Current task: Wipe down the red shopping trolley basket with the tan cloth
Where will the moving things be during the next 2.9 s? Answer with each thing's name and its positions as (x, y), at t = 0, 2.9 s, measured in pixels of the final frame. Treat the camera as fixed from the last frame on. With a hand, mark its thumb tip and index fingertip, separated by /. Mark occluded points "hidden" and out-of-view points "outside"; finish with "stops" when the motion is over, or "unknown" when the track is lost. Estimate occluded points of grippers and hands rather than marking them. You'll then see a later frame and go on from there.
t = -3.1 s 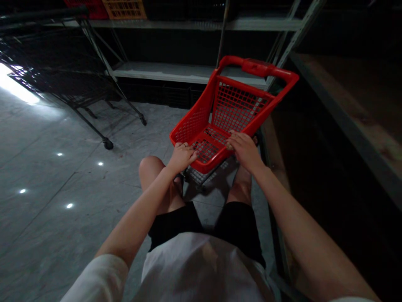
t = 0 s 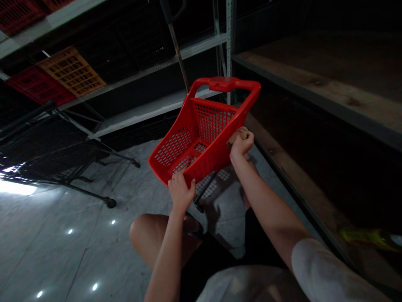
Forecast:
tan cloth: (239, 135) (206, 178)
left hand: (191, 179)/(185, 170) (194, 176)/(193, 180)
right hand: (236, 136)/(237, 132) (202, 179)/(205, 175)

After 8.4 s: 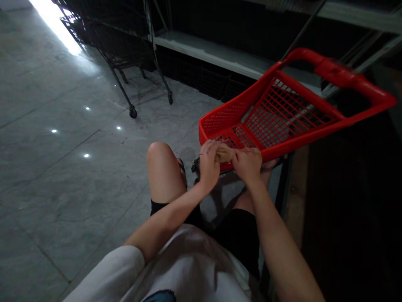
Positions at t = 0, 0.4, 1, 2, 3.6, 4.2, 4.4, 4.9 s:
red shopping trolley: (264, 124) (265, 123) (267, 119) (261, 117) (274, 124) (280, 122) (283, 120) (272, 116)
tan cloth: (224, 154) (216, 138) (220, 141) (211, 117) (213, 128) (221, 138) (235, 156) (243, 124)
left hand: (213, 158)/(220, 147) (209, 136)/(218, 130) (218, 141)/(222, 127) (208, 126)/(209, 113) (212, 121)/(216, 115) (221, 131)/(228, 127) (233, 153)/(241, 142) (242, 119)/(243, 111)
right hand: (233, 150)/(233, 157) (245, 160)/(246, 170) (247, 155)/(247, 164) (232, 139)/(232, 145) (242, 153)/(245, 162) (261, 154)/(259, 158) (249, 150)/(248, 149) (251, 159)/(253, 167)

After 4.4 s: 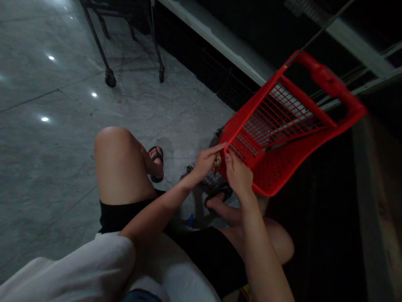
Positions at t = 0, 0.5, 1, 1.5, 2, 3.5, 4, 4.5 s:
red shopping trolley: (273, 134) (264, 126) (253, 127) (252, 125) (253, 124) (250, 126) (245, 135) (245, 137)
tan cloth: (217, 160) (233, 127) (226, 138) (221, 150) (220, 146) (219, 150) (215, 119) hidden
left hand: (216, 157)/(227, 147) (233, 122)/(237, 113) (221, 138)/(228, 127) (221, 161)/(230, 155) (219, 163)/(226, 154) (219, 166)/(226, 153) (219, 129)/(221, 117) unknown
right hand: (232, 158)/(232, 155) (232, 167)/(232, 175) (233, 175)/(230, 184) (230, 173)/(227, 185) (227, 150)/(227, 143) (230, 161)/(225, 158) (221, 173)/(218, 167) (222, 177)/(218, 169)

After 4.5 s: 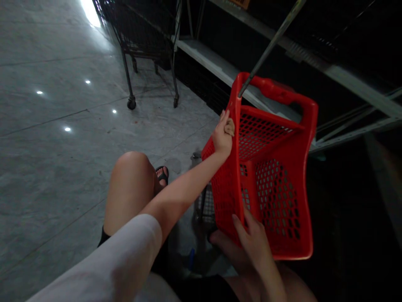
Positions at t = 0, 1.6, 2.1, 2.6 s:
tan cloth: hidden (238, 107) (222, 150) (216, 165)
right hand: (234, 212)/(229, 201) (229, 213)/(225, 193) (228, 217)/(220, 202) (228, 215)/(226, 199)

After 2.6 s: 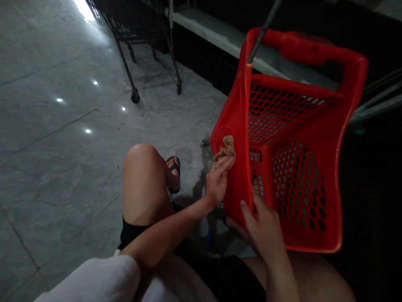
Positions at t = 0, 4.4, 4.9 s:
red shopping trolley: (280, 151) hidden (276, 142)
tan cloth: (226, 150) (227, 177) (227, 190)
left hand: (225, 164)/(234, 155) (234, 187)/(239, 188) (233, 207)/(233, 215)

